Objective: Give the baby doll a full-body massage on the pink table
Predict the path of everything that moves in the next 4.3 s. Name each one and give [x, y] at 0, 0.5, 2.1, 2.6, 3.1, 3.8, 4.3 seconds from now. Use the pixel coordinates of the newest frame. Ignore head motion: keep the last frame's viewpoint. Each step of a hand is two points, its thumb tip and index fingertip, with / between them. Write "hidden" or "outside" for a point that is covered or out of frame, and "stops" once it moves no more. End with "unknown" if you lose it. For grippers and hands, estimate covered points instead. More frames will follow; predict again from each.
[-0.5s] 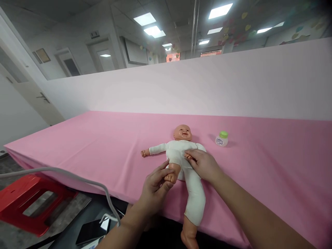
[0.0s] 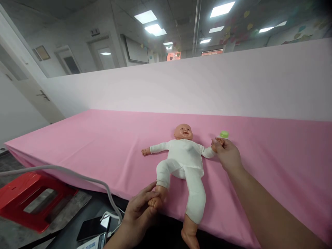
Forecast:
left hand: [155, 206]/[158, 194] [155, 214]/[158, 203] [165, 225]/[167, 207] [163, 247]/[167, 224] outside/[166, 229] [152, 156]/[147, 150] [148, 154]/[145, 154]
right hand: [214, 141]/[213, 141] [222, 143]/[225, 146] [222, 138]/[220, 141] unknown

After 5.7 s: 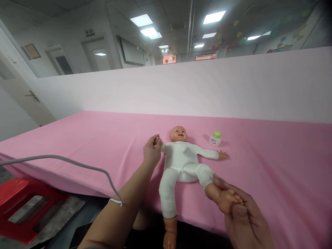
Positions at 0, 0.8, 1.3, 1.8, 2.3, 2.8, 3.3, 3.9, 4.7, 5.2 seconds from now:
left hand: [160, 140]/[160, 136] [171, 149]/[171, 141] [144, 143]/[147, 144] [150, 141]/[151, 139] [175, 152]/[177, 145] [160, 143]/[159, 138] [146, 144]/[146, 146] [161, 143]/[161, 138] [169, 147]/[169, 140] [145, 141]/[147, 142]
right hand: [236, 204]/[225, 184] [200, 190]/[198, 171] unknown

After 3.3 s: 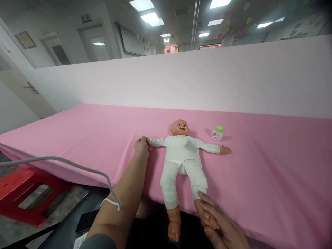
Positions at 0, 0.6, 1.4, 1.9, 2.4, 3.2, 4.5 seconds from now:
left hand: [146, 138]/[147, 140] [162, 136]/[161, 132] [169, 141]/[169, 134] [145, 134]/[147, 136] [147, 134]/[148, 135] [176, 146]/[178, 139] [154, 136]/[154, 134]
right hand: [204, 227]/[199, 203] [204, 198]/[199, 178] [201, 192]/[197, 173] [208, 222]/[203, 199] [204, 227]/[199, 204] [200, 187]/[197, 170] [207, 219]/[203, 196]

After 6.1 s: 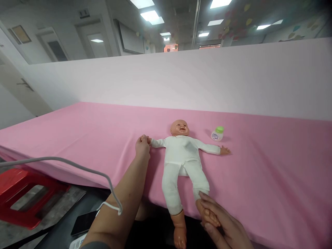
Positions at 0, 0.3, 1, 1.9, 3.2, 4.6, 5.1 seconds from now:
left hand: [145, 136]/[148, 138] [155, 135]/[153, 131] [170, 146]/[171, 138] [146, 136]/[148, 138] [170, 148]/[174, 140] unknown
right hand: [205, 222]/[200, 202] [209, 213]/[204, 192] [201, 191]/[196, 174] [204, 224]/[197, 202] [198, 191]/[193, 174] [206, 233]/[198, 215] unknown

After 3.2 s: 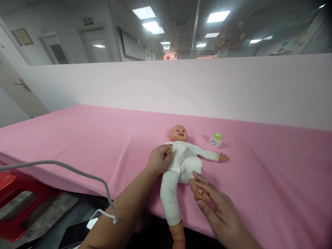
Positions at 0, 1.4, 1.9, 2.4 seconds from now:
right hand: [198, 201]/[193, 182] [207, 248]/[198, 227] unknown

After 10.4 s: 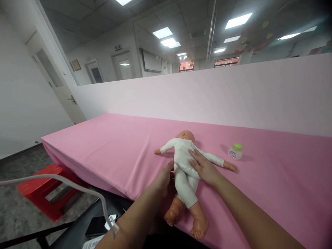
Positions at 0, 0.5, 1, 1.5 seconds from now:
left hand: [173, 161]/[183, 171] [189, 180]/[192, 174] [177, 182]/[175, 176] [176, 176]/[176, 172]

